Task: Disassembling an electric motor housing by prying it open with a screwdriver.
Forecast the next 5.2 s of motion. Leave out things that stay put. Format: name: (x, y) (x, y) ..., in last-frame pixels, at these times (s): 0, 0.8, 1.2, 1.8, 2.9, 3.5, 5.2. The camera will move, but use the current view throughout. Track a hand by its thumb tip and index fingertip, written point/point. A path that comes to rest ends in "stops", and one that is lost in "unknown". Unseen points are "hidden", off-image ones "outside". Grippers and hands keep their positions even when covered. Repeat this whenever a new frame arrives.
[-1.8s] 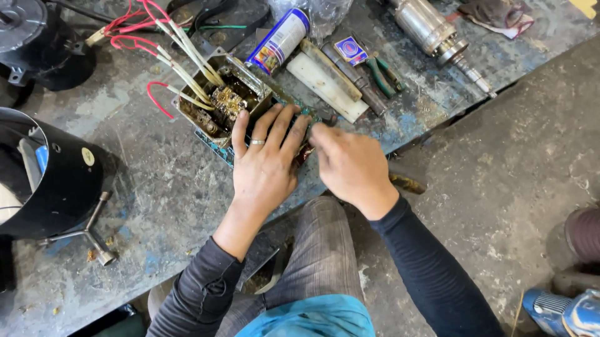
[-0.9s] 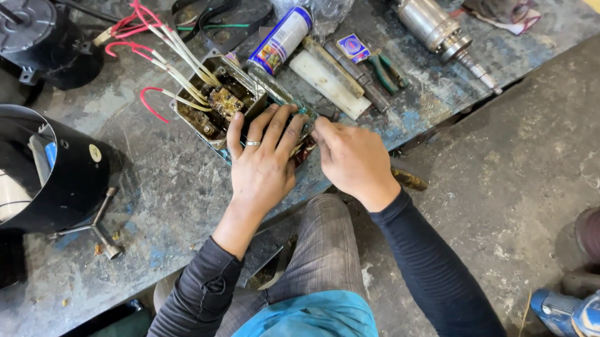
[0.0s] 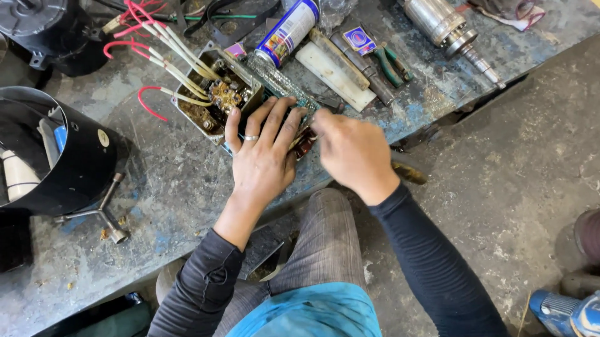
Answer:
teal finned motor housing with terminal box and wires: (251, 105) (235, 118) (236, 114) (268, 92) (266, 91) (270, 94) (272, 107)
yellow-handled flat screwdriver: (403, 170) (398, 191) (397, 192) (416, 175) (419, 175) (419, 184) hidden
left hand: (289, 143)/(301, 108) (271, 155)/(280, 135) (275, 151)/(282, 125) (300, 123)/(306, 96) (304, 121)/(310, 98) (306, 128)/(311, 101) (314, 128)/(315, 115)
right hand: (325, 130)/(316, 130) (304, 148)/(304, 153) (305, 146)/(306, 144) (336, 112)/(342, 119) (331, 114)/(338, 121) (328, 119)/(333, 127) (338, 122)/(345, 124)

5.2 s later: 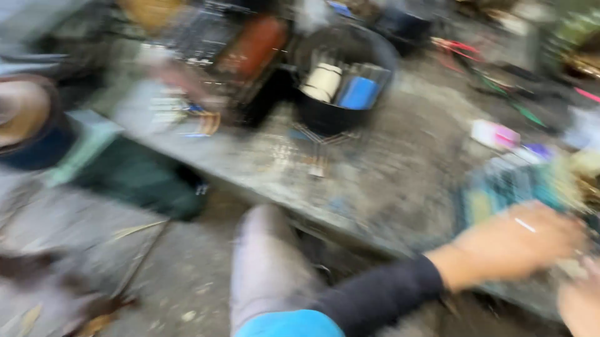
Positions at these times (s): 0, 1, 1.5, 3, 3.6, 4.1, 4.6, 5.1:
teal finned motor housing with terminal box and wires: (525, 192) (548, 183) (546, 185) (563, 189) (556, 191) (554, 191) (553, 193) (553, 197)
left hand: (549, 242)/(564, 236) (570, 238)/outside (568, 241)/outside (541, 252)/(599, 232) (518, 250)/(571, 217) (519, 248)/(571, 215) (523, 253)/(572, 215) (530, 243)/(574, 217)
right hand: (549, 251)/(551, 257) outside (590, 253)/(579, 270) outside (573, 256)/(572, 262) (562, 258)/(569, 264) (555, 257)/(560, 266) (507, 257)/(511, 259)

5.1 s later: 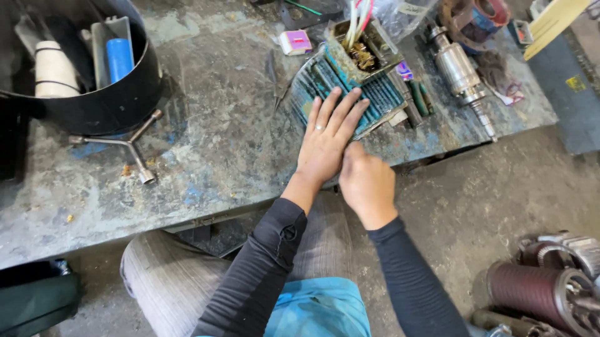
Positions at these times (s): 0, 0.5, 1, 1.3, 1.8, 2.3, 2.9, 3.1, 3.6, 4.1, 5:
yellow-handled flat screwdriver: hidden hidden (377, 195) (381, 196) (382, 212) (365, 135) (346, 260) (360, 261) (365, 189) (384, 176) (393, 173)
left hand: (354, 131)/(364, 96) (350, 133)/(364, 97) (358, 169)/(363, 164) (367, 137)/(380, 149) (372, 133)/(383, 142) (357, 147)/(368, 154) (334, 171)/(350, 164) (353, 176)/(361, 176) (366, 143)/(373, 146) (377, 142)/(377, 142) (374, 141)/(372, 161)
right hand: (347, 154)/(350, 153) (345, 151)/(349, 152) (380, 148)/(369, 143) (379, 136)/(378, 132) (380, 133)/(381, 136) (360, 156)/(365, 143) (335, 189)/(331, 167) (350, 191)/(350, 172) (360, 197)/(355, 181) (378, 188)/(384, 166) (391, 188)/(393, 163)

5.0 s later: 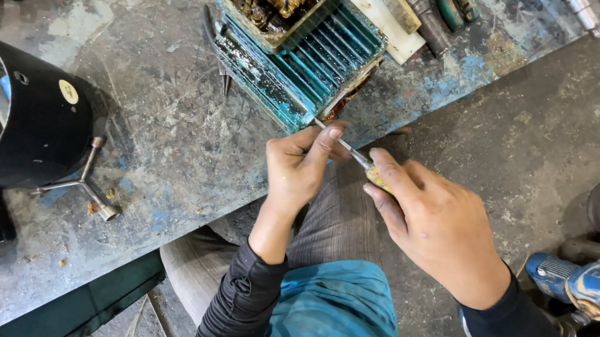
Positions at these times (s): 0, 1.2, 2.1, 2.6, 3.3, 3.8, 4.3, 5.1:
yellow-handled flat screwdriver: (373, 171) (380, 153) (391, 149) (374, 166) (373, 167) (378, 164) (386, 152) (378, 168)
left hand: (336, 132)/(344, 156) (341, 118)/(354, 143) (345, 123)/(345, 153) (344, 122)/(335, 163) (344, 123)/(345, 152) (346, 116)/(350, 148) (342, 122)/(349, 121) (346, 132)/(350, 158)
right hand: (373, 191)/(372, 154) (389, 177)/(383, 142) (404, 172)/(382, 131) (377, 187)/(367, 152) (373, 188)/(368, 154) (376, 178)/(367, 175) (389, 174)/(382, 136) (374, 184)/(365, 168)

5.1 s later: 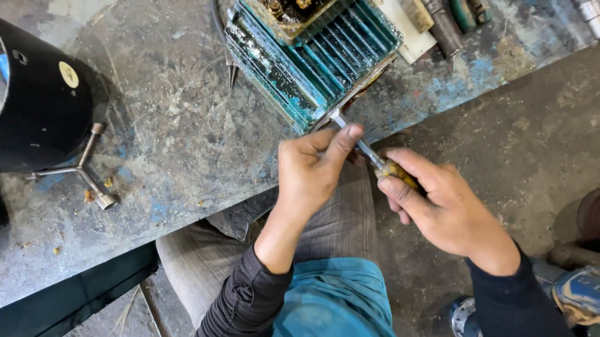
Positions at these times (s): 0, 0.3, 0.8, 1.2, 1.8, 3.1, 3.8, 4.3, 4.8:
yellow-handled flat screwdriver: (386, 169) (373, 173) (370, 170) (361, 178) (359, 176) (367, 172) (373, 165) stops
left hand: (358, 131)/(360, 158) (339, 138)/(346, 148) (340, 134)/(339, 154) (336, 132)/(339, 158) (338, 131)/(337, 160) (333, 132)/(343, 140) (335, 133)/(346, 142) (335, 134)/(346, 138) (338, 137)/(346, 138)
right hand: (382, 185)/(373, 168) (368, 189)/(371, 155) (366, 181)/(357, 159) (357, 190)/(348, 180) (357, 181)/(341, 182) (362, 187)/(363, 164) (367, 179)/(359, 167) (367, 180)/(364, 166) (369, 183)/(367, 171)

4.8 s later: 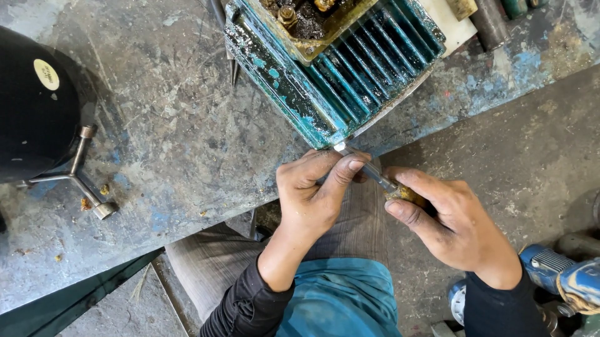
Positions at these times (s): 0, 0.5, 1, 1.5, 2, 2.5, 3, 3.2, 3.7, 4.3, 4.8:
yellow-handled flat screwdriver: (396, 192) (389, 202) (403, 186) (404, 191) (400, 214) (412, 194) (379, 207) (352, 205) (373, 211) (339, 196) (409, 226)
left hand: (358, 161)/(367, 159) (356, 162)/(366, 162) (362, 157)/(374, 155) (363, 152)/(378, 175) (370, 178)/(384, 169) (417, 148)/(379, 180) (381, 161)/(355, 193) (347, 168)/(333, 197) (368, 173)/(360, 191) (336, 166)/(335, 180) (217, 65)/outside
right hand: (390, 206)/(386, 187) (384, 217)/(378, 192) (394, 201)/(388, 187) (397, 203)/(395, 203) (392, 232)/(393, 185) (408, 208)/(415, 173) (372, 224)/(382, 176) (350, 225)/(356, 195) (371, 225)/(376, 180) (346, 219)/(341, 176) (392, 226)/(394, 218)

